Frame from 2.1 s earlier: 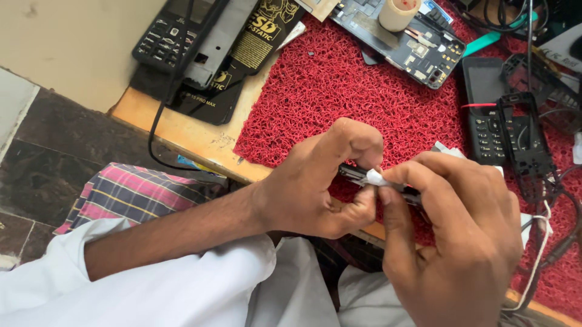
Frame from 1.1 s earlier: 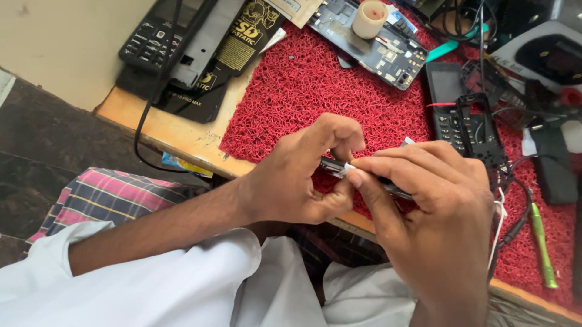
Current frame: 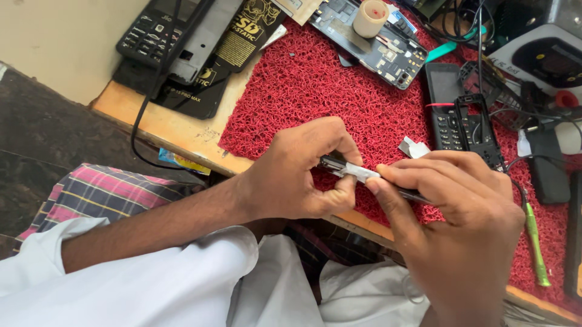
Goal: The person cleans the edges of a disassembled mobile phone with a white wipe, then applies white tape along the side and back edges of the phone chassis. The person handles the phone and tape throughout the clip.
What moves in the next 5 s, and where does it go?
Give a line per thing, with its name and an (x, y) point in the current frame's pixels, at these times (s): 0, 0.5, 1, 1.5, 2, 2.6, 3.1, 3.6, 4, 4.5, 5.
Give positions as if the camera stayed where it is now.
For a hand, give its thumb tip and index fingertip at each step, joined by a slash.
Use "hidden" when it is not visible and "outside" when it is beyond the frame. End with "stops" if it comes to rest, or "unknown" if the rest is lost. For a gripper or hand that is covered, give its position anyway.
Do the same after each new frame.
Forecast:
disassembled black smartphone: (398, 190) (393, 189) (391, 188) (392, 183) (389, 186) (382, 184) (358, 181) (371, 181) (385, 170) (382, 167) (358, 188)
roll of white tape: (370, 18) (370, 18) (370, 18) (370, 18) (370, 18) (370, 18) (370, 18) (370, 18) (370, 18) (363, 23) (392, 215)
small white wipe strip: (361, 173) (353, 172) (351, 175) (362, 173) (357, 175) (354, 175) (338, 172) (345, 171) (358, 150) (362, 146) (354, 187)
left hand: (348, 178)/(352, 158) (346, 178)/(346, 161) (344, 179)/(345, 161) (342, 178)/(347, 158) (337, 174)/(347, 165) (341, 179)/(348, 164) (322, 176)/(329, 160) (331, 175)/(336, 161) (349, 158)/(352, 145) (350, 161)/(359, 136) (338, 199)/(374, 138)
right hand: (372, 184)/(386, 166) (367, 181)/(377, 170) (366, 182)/(377, 169) (383, 188)/(390, 163) (381, 189)/(387, 166) (378, 186)/(384, 167) (371, 189)/(381, 165) (377, 191)/(386, 167) (398, 63)/(406, 46) (361, 41)/(369, 22) (407, 243)/(387, 212)

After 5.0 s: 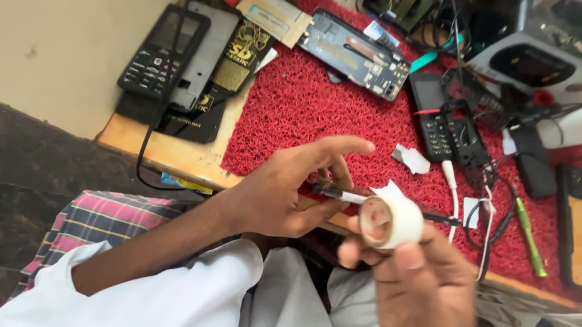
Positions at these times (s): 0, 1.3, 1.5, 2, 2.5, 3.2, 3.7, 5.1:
disassembled black smartphone: (356, 198) (382, 210) (382, 208) (388, 185) (388, 184) (393, 180) (395, 183) (393, 175)
roll of white tape: (391, 221) (345, 240) (338, 245) (342, 214) (338, 209) (332, 203) (332, 210) (331, 210)
small white wipe strip: (353, 197) (369, 212) (370, 207) (375, 171) (374, 169) (368, 160) hidden hidden
left hand: (338, 209)/(367, 150) (331, 216)/(357, 201) (334, 208)/(353, 195) (341, 185)/(359, 162) (338, 184)/(356, 159) (358, 172)/(342, 159) (341, 168)/(328, 154) (332, 161)/(328, 157)
right hand: (408, 247)/(386, 218) (350, 247)/(338, 251) (348, 238)/(334, 247) (357, 186)/(334, 209) (352, 172)/(330, 198) (332, 213)/(320, 215) (337, 213)/(319, 230) (330, 225)/(319, 213)

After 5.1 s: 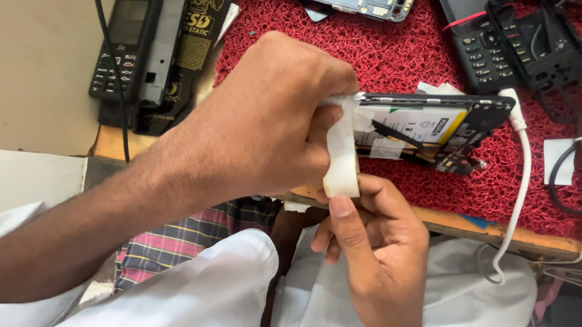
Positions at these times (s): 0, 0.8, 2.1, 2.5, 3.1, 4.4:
disassembled black smartphone: (409, 123) (406, 131) (401, 134) (400, 132) (406, 138) (391, 183)
roll of white tape: (341, 180) (339, 185) (338, 183) (338, 183) (336, 190) (353, 265)
left hand: (322, 120)/(313, 117) (329, 130)/(338, 117) (319, 130)/(338, 102) (323, 130)/(341, 106) (335, 137)/(329, 123) (327, 204)/(332, 172)
right hand: (338, 200)/(330, 185) (339, 199)/(329, 195) (339, 196)/(329, 188) (340, 198)/(330, 188) (336, 198)/(328, 192) (335, 243)/(341, 220)

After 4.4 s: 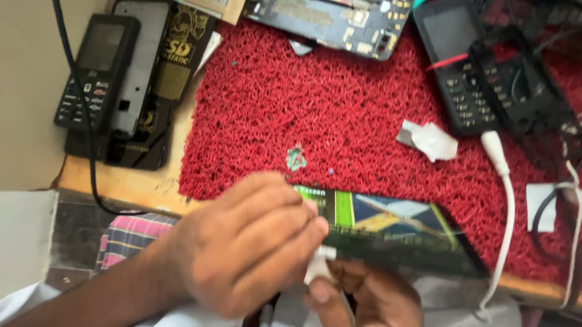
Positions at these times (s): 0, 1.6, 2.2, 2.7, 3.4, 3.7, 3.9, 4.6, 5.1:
disassembled black smartphone: (377, 232) hidden (377, 177) (382, 180) (380, 184) (379, 187) (381, 185) (386, 194) (393, 195)
roll of white tape: (338, 304) hidden (334, 169) (326, 197) (318, 210) (316, 215) (325, 222) (331, 235) (335, 243)
left hand: (311, 251)/(315, 220) (318, 167)/(324, 153) (318, 186)/(333, 156) (320, 182)/(328, 156) (312, 183)/(315, 171) (312, 188)/(314, 174) (316, 187)/(320, 172) (302, 208)/(330, 172) (312, 200)/(334, 177)

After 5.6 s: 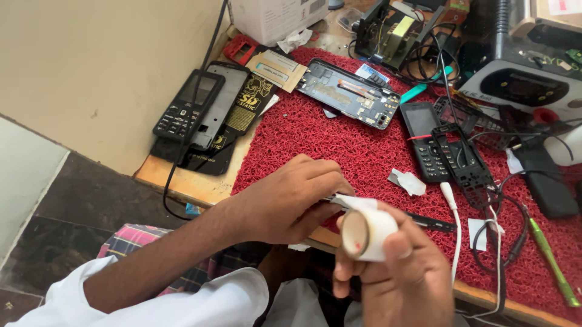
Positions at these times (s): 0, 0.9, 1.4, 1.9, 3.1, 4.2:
disassembled black smartphone: (405, 217) (368, 206) (367, 209) (364, 207) (365, 205) (376, 237)
roll of white tape: (368, 234) (396, 170) (392, 173) (391, 171) (387, 176) outside
left hand: (336, 215)/(350, 197) (348, 216)/(360, 167) (344, 217)/(343, 191) (342, 213)/(345, 187) (342, 209)/(339, 189) (337, 258)/(342, 240)
right hand: (404, 238)/(366, 209) (430, 140)/(388, 181) (429, 140)/(386, 186) (427, 141)/(386, 184) (419, 145)/(384, 179) outside/(344, 300)

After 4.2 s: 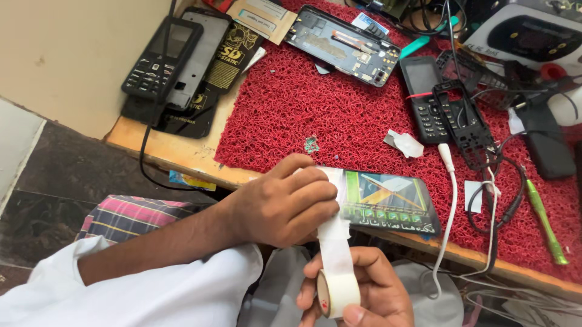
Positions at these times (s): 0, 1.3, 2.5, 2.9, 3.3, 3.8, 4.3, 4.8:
disassembled black smartphone: (368, 200) (323, 155) (325, 167) (324, 167) (322, 140) (322, 118) (320, 111) (329, 107)
roll of white tape: (338, 292) (428, 227) (411, 178) (408, 179) (456, 188) (417, 186) (407, 188) (380, 193)
left hand: (327, 222)/(333, 203) (309, 189)/(313, 176) (305, 207)/(307, 204) (307, 209)/(307, 202) (293, 166)/(278, 140) (286, 130)/(281, 111) (284, 118)/(284, 101) (293, 113)/(291, 100)
right hand: (352, 305)/(334, 263) (425, 215)/(433, 200) (395, 186)/(392, 158) (396, 188)/(395, 160) (459, 182)/(460, 178) (421, 180)/(418, 165) (408, 181)/(404, 167) (378, 178)/(372, 167)

